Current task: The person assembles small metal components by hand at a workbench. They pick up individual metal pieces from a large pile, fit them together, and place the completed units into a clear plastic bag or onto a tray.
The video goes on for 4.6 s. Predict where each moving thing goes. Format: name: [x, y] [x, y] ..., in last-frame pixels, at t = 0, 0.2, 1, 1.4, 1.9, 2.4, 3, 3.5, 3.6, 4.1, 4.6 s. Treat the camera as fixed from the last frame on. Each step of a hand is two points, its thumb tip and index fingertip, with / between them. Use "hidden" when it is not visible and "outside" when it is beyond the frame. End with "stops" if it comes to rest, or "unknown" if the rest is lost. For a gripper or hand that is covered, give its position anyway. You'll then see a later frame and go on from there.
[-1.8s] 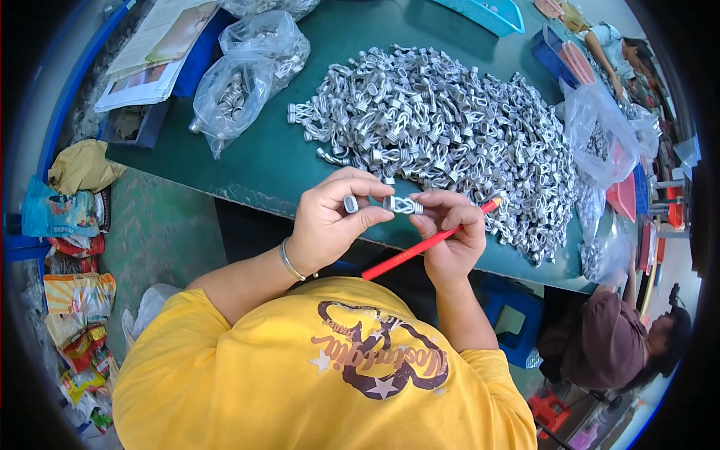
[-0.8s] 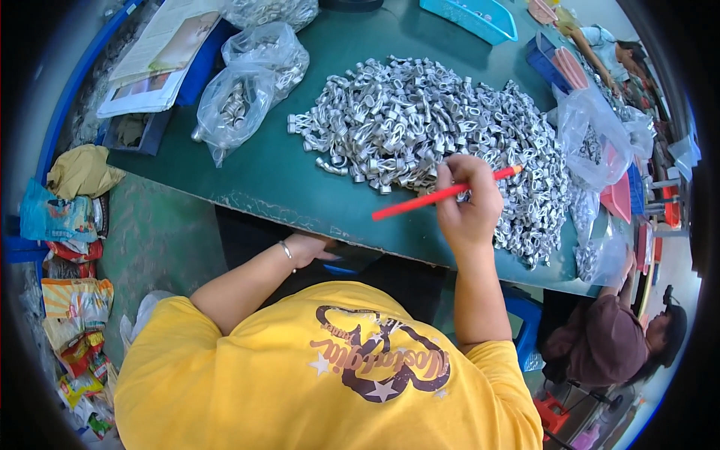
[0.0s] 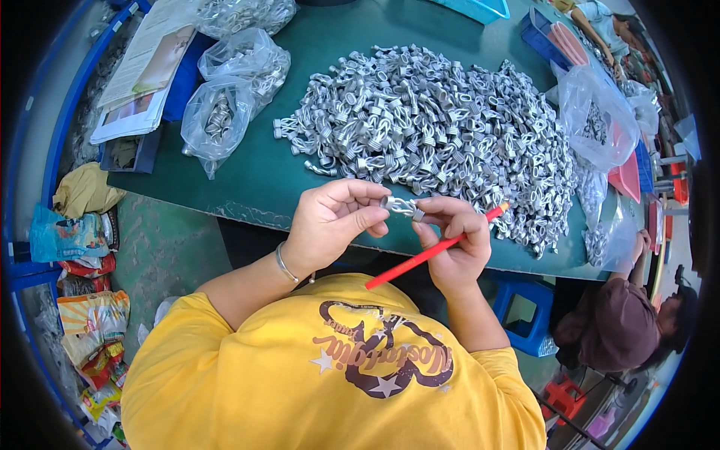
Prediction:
red pencil: [436, 246] [430, 256] [442, 244] [431, 249] [419, 261] [433, 208] [429, 243] [425, 263] [424, 263] [424, 298] [442, 242]
silver metal knot piece: [403, 208] [393, 212] [365, 202] [370, 211] [352, 205] [347, 213] [343, 212] [356, 231] [357, 238] [355, 253] hidden
silver metal knot piece: hidden hidden [400, 200] [401, 214] [367, 213] [361, 206] [355, 206] [373, 223] [375, 231] [366, 249] hidden
silver metal knot piece: hidden hidden hidden hidden hidden [404, 188] [410, 212] [401, 228] [403, 235] [397, 260] hidden
left hand: [381, 210]/[385, 192] [373, 202]/[383, 194] [382, 207]/[383, 193] [387, 220]/[391, 203] [362, 201]/[376, 189] [341, 185]/[371, 180] [375, 217]/[374, 211] [390, 241]/[392, 215] [393, 249]/[396, 225] [377, 253]/[387, 249] [341, 218]/[349, 218]
right hand: [414, 225]/[447, 230] [396, 239]/[433, 246] [427, 202]/[444, 210] [409, 223]/[439, 230] [388, 241]/[410, 243] [423, 188]/[428, 190] [416, 224]/[432, 231] [411, 237]/[429, 242] [409, 239]/[427, 250] [390, 278]/[434, 286] [435, 225]/[449, 229]

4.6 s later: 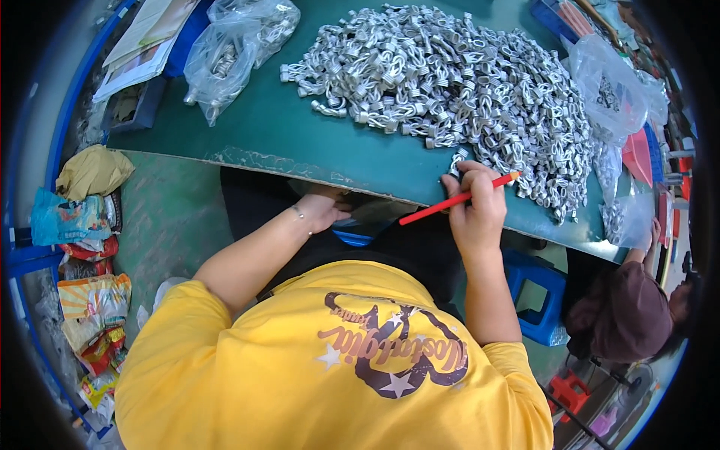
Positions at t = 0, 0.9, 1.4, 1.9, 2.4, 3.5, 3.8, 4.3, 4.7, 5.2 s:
red pencil: [459, 198] [446, 237] [426, 144] [433, 200] [440, 218] [418, 215] [425, 214] [402, 159] [439, 193] [433, 211]
silver metal knot piece: [458, 163] [411, 198] [338, 168] [349, 161] [357, 174] [330, 180] [331, 186] [321, 222] hidden hidden
silver metal knot piece: hidden hidden hidden [397, 161] [405, 177] [380, 172] [388, 174] [329, 222] hidden hidden
silver metal knot piece: hidden hidden hidden hidden hidden hidden hidden hidden [393, 151] [389, 173]
left hand: [349, 182]/[356, 184] [385, 201]/[390, 182] [363, 176]/[359, 168] [373, 165]/[374, 146] [379, 182]/[384, 165] [366, 179]/[370, 161] [364, 184]/[371, 162] [334, 201]/[345, 205] [356, 242]/[367, 224] [365, 180]/[373, 163]
right hand: [451, 180]/[466, 182] [422, 213]/[461, 221] [426, 131]/[425, 120] [403, 172]/[437, 178] [410, 193]/[454, 196] [395, 171]/[420, 180] [393, 190]/[431, 195] [389, 140]/[401, 137] [418, 148]/[442, 161] [403, 190]/[441, 194]

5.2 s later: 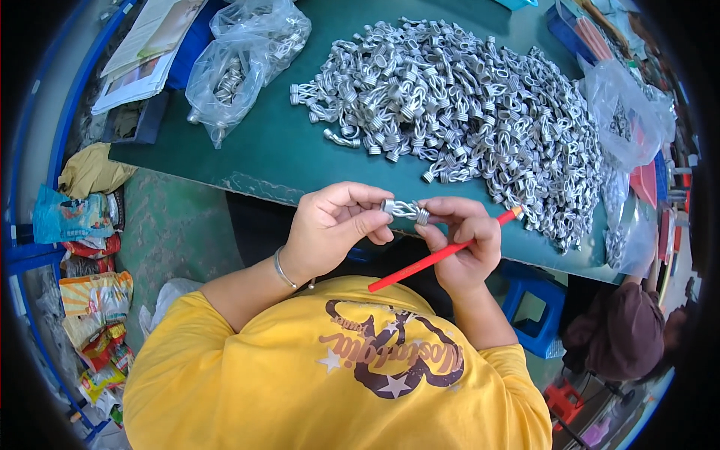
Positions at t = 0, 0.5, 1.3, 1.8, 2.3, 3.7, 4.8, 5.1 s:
red pencil: [446, 251] [436, 202] [440, 241] [460, 223] [441, 237] [454, 221] [462, 226] [451, 184]
silver metal knot piece: [405, 210] [351, 198] [368, 215] [358, 201] [361, 213] [327, 261] hidden hidden
silver metal knot piece: hidden hidden [409, 211] [361, 224] [376, 210] [330, 243] hidden hidden
silver metal knot piece: hidden hidden [458, 180] [430, 198] [403, 216] [331, 259] hidden hidden
left hand: [381, 216]/[389, 197] [370, 200]/[368, 199] [388, 226]/[396, 203] [374, 199]/[385, 189] [396, 225]/[398, 197] [343, 247]/[352, 243] [385, 211]/[389, 167] [384, 212]/[390, 182]
right hand: [417, 228]/[455, 235] [432, 181]/[440, 181] [420, 216]/[450, 220] [447, 197]/[464, 207] [429, 201]/[452, 207] [427, 187]/[462, 189] [446, 196]/[461, 197] [435, 156]/[455, 161]

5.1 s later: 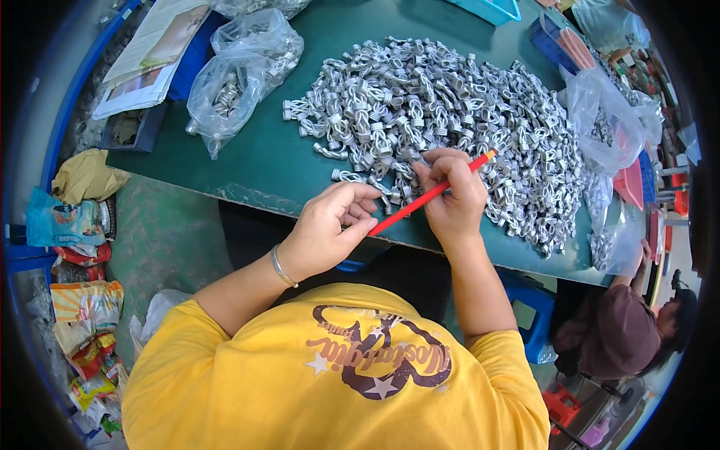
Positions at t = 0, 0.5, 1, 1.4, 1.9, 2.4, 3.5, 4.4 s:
red pencil: [432, 193] [443, 250] [434, 264] [415, 277] [431, 236] [429, 252] [443, 246] [427, 252]
silver metal knot piece: hidden [409, 218] [406, 229] [366, 234] [346, 212] [355, 220] hidden hidden
silver metal knot piece: hidden hidden hidden hidden [405, 189] [400, 218] hidden hidden
silver metal knot piece: hidden hidden hidden hidden hidden hidden [410, 213] [398, 225]
left hand: [369, 221]/[374, 193] [388, 228]/[391, 210] [383, 233]/[388, 211] [369, 208]/[389, 213] [376, 213]/[376, 193] [382, 233]/[387, 210] [366, 275]/[381, 257] [380, 232]/[389, 215]
right hand: [417, 168]/[436, 171] [429, 209]/[448, 216] [410, 239]/[444, 245] [384, 255]/[413, 262] [412, 202]/[441, 212] [411, 225]/[441, 229] [427, 216]/[450, 229] [413, 223]/[436, 221]

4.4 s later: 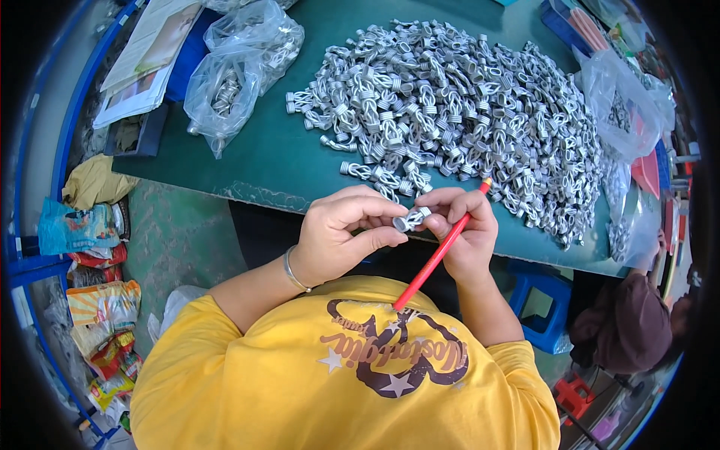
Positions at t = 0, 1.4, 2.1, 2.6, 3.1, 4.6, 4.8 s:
red pencil: [443, 246] [447, 256] [455, 258] [466, 242] [454, 252] [447, 250] [430, 269]
silver metal knot piece: [412, 219] [378, 219] [371, 236] [361, 212] [364, 213] hidden hidden
silver metal knot piece: hidden [414, 220] [380, 222] [365, 200] [364, 201] hidden hidden
silver metal knot piece: hidden [420, 189] [420, 189] [426, 197] [422, 211] hidden hidden
silver metal knot piece: hidden hidden hidden hidden hidden [412, 210] [389, 227]
left hand: [393, 228]/[403, 210] [406, 240]/[405, 210] [388, 211]/[399, 203] [395, 218]/[397, 199] [403, 219]/[406, 200] [385, 215]/[391, 202] [383, 201]/[400, 208]
right hand: [428, 216]/[452, 214] [428, 224]/[453, 228] [433, 218]/[461, 232] [453, 198]/[472, 207] [432, 224]/[471, 232] [424, 224]/[459, 231] [399, 247]/[427, 256]

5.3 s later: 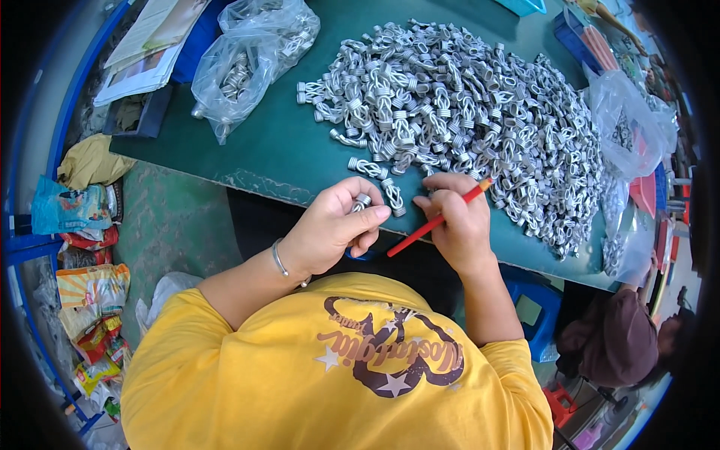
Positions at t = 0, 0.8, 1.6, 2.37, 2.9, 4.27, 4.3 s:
red pencil: [440, 218] [449, 246] [420, 228] [447, 256] [423, 174] [422, 182] [422, 183]
silver metal knot piece: [360, 204] [378, 215] [334, 193] [355, 209] [327, 248] hidden hidden
silver metal knot piece: [418, 193] [420, 214] [343, 186] [366, 201] [334, 230] hidden hidden
silver metal knot piece: [393, 197] [393, 197] [395, 194] [414, 209] [338, 248] hidden hidden
left hand: [385, 209]/[379, 207] [401, 225]/[409, 202] [369, 193]/[368, 178] [387, 210]/[396, 197] [347, 230]/[357, 229] [345, 162]/[367, 154] [344, 159]/[365, 147]
right hand: [424, 200]/[439, 201] [433, 219]/[462, 218] [400, 213]/[427, 212] [415, 231]/[458, 241] [407, 153]/[429, 154] [411, 164]/[431, 164] [408, 162]/[427, 161]

